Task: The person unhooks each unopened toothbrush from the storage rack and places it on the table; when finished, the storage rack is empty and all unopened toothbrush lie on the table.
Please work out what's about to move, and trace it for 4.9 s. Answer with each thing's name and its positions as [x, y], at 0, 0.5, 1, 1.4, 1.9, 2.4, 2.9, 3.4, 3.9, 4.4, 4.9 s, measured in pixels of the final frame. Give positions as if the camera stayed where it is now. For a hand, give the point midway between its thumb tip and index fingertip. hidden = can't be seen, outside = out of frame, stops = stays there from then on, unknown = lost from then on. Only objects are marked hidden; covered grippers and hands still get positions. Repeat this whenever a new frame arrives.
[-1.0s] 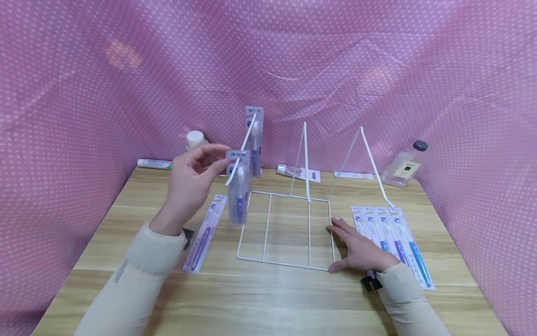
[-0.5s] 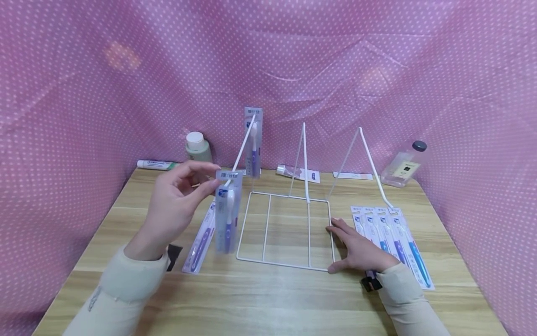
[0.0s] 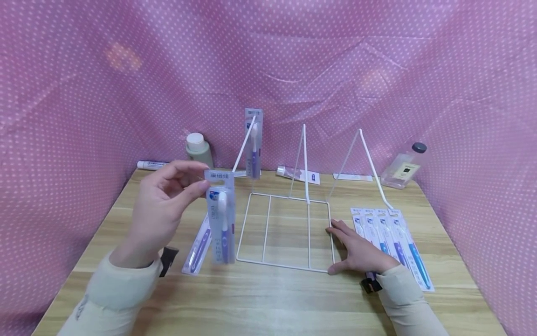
packaged purple toothbrush: [222, 217] [182, 196] [170, 215] [175, 223] [185, 227] [190, 229] stops
packaged purple toothbrush: [253, 144] [253, 144] [253, 144] [253, 144] [253, 144] [253, 144] [253, 144] [253, 144] [255, 144] [254, 151] [244, 173]
left hand: [206, 177] [171, 150] [173, 172] [181, 185] [191, 191] [196, 194] [196, 183] [226, 116] [245, 114] [246, 116] [238, 139]

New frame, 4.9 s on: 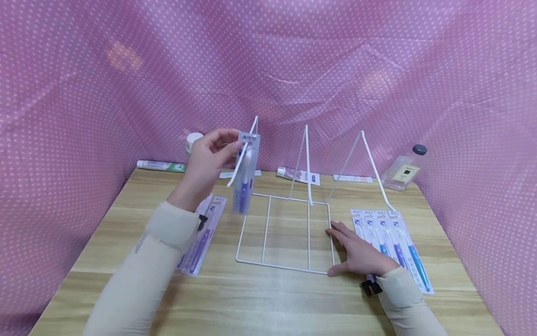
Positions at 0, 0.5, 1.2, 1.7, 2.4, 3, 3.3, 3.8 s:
packaged purple toothbrush: [245, 174] [234, 207] [221, 224] [170, 204] [172, 220] [175, 225] [176, 226] hidden
left hand: [239, 140] [229, 171] [211, 186] [166, 158] [176, 179] [184, 190] [183, 192] unknown

